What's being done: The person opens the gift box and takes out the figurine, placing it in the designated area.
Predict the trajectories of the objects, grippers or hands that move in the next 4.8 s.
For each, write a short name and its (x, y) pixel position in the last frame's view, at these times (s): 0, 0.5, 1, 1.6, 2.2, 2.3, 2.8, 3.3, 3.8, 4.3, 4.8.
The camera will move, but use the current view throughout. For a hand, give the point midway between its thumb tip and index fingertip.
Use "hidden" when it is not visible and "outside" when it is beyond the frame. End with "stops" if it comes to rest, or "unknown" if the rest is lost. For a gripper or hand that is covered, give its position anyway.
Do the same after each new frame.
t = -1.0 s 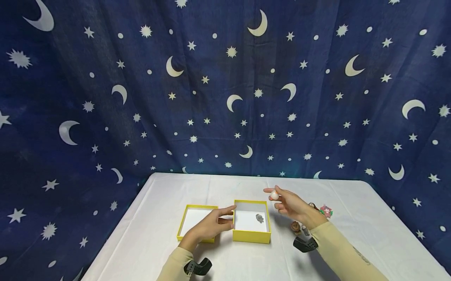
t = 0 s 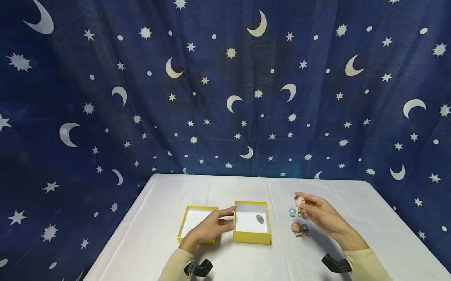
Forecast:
white and orange figurine: (300, 202) (306, 210) (313, 217) (317, 219) (320, 222) (321, 222) (320, 228) (319, 228) (318, 230) stops
right hand: (300, 201) (308, 207) (314, 214) (318, 217) (320, 220) (320, 221) (320, 228) (320, 228) (320, 228) (321, 229) (323, 226)

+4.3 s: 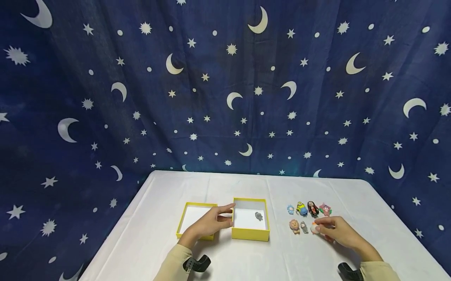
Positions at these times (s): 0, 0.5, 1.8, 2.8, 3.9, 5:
right hand: (319, 227) (321, 224) (292, 207) (263, 211) (259, 220) (258, 216)

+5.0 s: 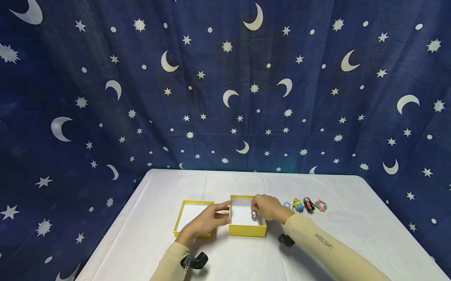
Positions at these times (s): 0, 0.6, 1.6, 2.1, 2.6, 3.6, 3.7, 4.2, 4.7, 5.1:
small gray figurine: (254, 215) (252, 206) (265, 200) (281, 202) (298, 203) (320, 204) (320, 205) (326, 206) (327, 210) (325, 214)
right hand: (255, 213) (254, 204) (265, 195) (281, 198) (299, 199) (321, 200) (322, 201) (329, 203) (330, 207) (329, 212)

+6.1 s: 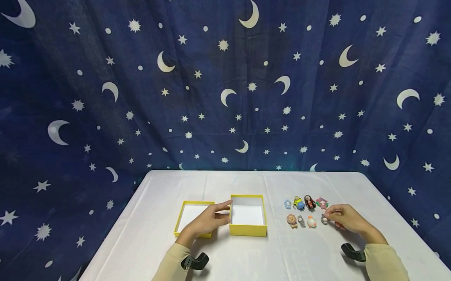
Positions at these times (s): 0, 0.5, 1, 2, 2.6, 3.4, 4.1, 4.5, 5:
right hand: (329, 219) (328, 221) (327, 222) (327, 221) (328, 221) (327, 219) (328, 214) (327, 210) (326, 207)

